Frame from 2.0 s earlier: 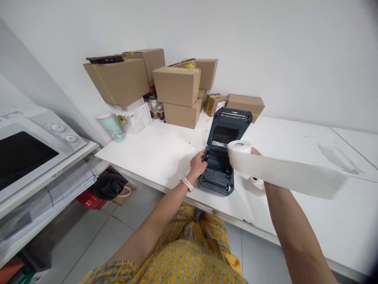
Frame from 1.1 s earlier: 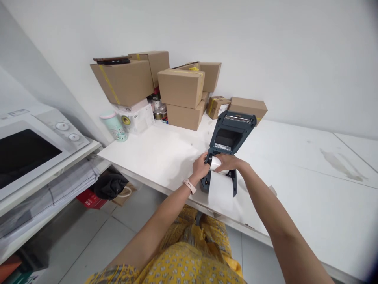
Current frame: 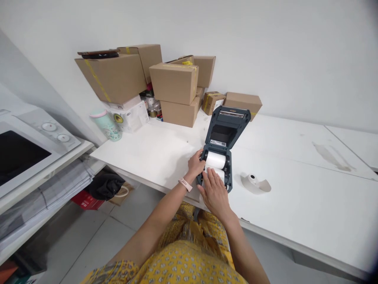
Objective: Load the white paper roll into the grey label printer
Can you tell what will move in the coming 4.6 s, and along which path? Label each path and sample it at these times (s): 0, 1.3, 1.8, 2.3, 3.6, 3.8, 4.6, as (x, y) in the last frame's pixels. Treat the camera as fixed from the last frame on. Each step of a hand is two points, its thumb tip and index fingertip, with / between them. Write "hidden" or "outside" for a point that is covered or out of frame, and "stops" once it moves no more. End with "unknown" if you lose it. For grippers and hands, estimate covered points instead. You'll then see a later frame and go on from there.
grey label printer: (221, 150) (220, 150) (221, 150) (220, 150) (220, 149) (220, 150) (217, 164)
left hand: (202, 162)/(205, 150) (203, 161)/(204, 150) (207, 172)/(200, 161) (204, 174)/(203, 167) (209, 173)/(197, 161) (210, 176)/(196, 163) (208, 187)/(191, 165)
right hand: (199, 185)/(202, 170) (200, 187)/(202, 174) (200, 188)/(203, 175) (206, 189)/(204, 174) (224, 184)/(219, 174) (262, 123)/(260, 113) (229, 183)/(225, 173)

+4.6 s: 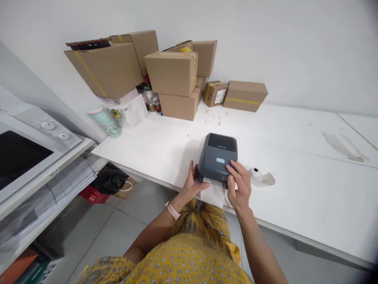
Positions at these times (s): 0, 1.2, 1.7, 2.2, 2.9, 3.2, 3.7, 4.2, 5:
left hand: (210, 182)/(192, 160) (239, 154)/(239, 137) (212, 152)/(206, 139) (215, 189)/(212, 200) (212, 191)/(207, 206) (194, 165)/(195, 162) (220, 152)/(216, 139) (206, 186)/(203, 193) (204, 180)/(198, 164)
right hand: (231, 178)/(226, 168) (231, 174)/(243, 163) (232, 174)/(230, 162) (229, 173)/(219, 162) (228, 173)/(217, 166) (219, 172)/(216, 166) (223, 168)/(215, 167) (228, 185)/(238, 169) (227, 188)/(239, 173)

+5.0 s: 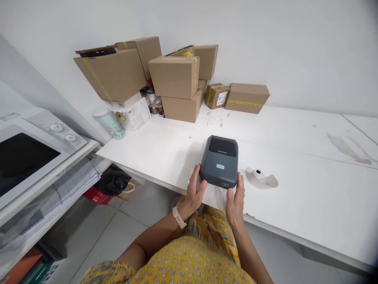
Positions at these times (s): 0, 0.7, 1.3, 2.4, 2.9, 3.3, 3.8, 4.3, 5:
grey label printer: (220, 162) (222, 152) (222, 147) stops
large white paper roll: hidden (219, 156) (219, 156) (216, 156) (264, 149) (255, 151) (247, 152) stops
small white paper roll: (258, 176) (258, 176) (258, 176) (258, 176) (258, 176) (258, 176) (258, 176) (269, 171) (220, 160)
left hand: (205, 181)/(200, 165) (203, 149)/(200, 141) (208, 158)/(206, 153) (206, 158)/(208, 156) (206, 158)/(208, 156) (205, 158)/(207, 157) (206, 158)/(207, 157) (206, 158)/(208, 156) (209, 158)/(207, 154)
right hand: (229, 189)/(240, 174) (243, 142)/(261, 123) (240, 126)/(245, 116) (216, 163)/(211, 147) (259, 156)/(257, 136) unknown

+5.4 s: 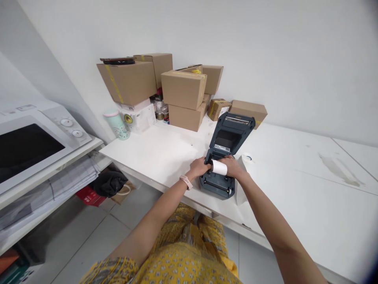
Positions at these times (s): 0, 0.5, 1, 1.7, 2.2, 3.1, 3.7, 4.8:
left hand: (210, 166)/(208, 160) (210, 166)/(208, 162) (210, 165)/(208, 162) (216, 173)/(218, 169) (216, 188)/(220, 178) stops
right hand: (218, 169)/(218, 167) (220, 172)/(215, 168) (210, 174)/(212, 167) (211, 174)/(212, 167) (213, 183)/(213, 164) (231, 162)/(227, 158) (227, 164)/(224, 157) (226, 163)/(223, 156)

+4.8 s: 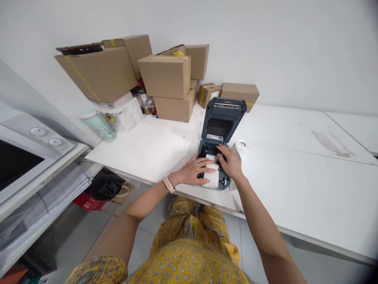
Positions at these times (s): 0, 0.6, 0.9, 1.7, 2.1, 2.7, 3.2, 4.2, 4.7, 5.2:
grey label printer: (219, 144) (219, 144) (219, 144) (215, 157) (214, 160) (213, 162) (213, 163) (212, 161) (213, 161) (215, 158)
left hand: (209, 182)/(215, 172) (211, 187)/(215, 175) (210, 194)/(216, 186) (211, 187)/(217, 188) (211, 194)/(214, 192) (205, 171)/(196, 154) (208, 167)/(201, 155) (211, 187)/(207, 197) (194, 179)/(195, 182) (193, 154)/(197, 144)
right hand: (219, 154)/(216, 147) (219, 154)/(219, 145) (247, 127)/(250, 114) (242, 152)/(232, 139) (228, 179)/(221, 166) (224, 174)/(235, 165) (224, 176)/(233, 164) (221, 177)/(215, 168) (216, 174)/(212, 167) (239, 164)/(242, 145)

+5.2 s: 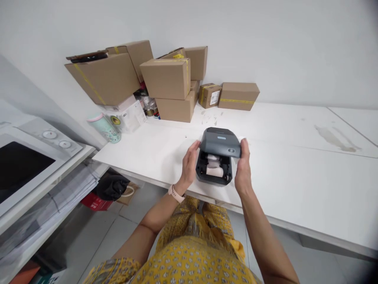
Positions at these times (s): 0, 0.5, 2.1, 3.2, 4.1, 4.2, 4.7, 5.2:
grey label printer: (217, 155) (217, 144) stops
large white paper roll: (241, 147) (241, 147) (241, 147) hidden (212, 152) stops
small white paper roll: (214, 160) (214, 160) (259, 169) (257, 166) stops
left hand: (195, 151)/(198, 141) (208, 155)/(203, 141) (201, 156)/(205, 146) stops
right hand: (239, 158)/(242, 140) (237, 103)/(252, 89) (254, 167)/(260, 162) unknown

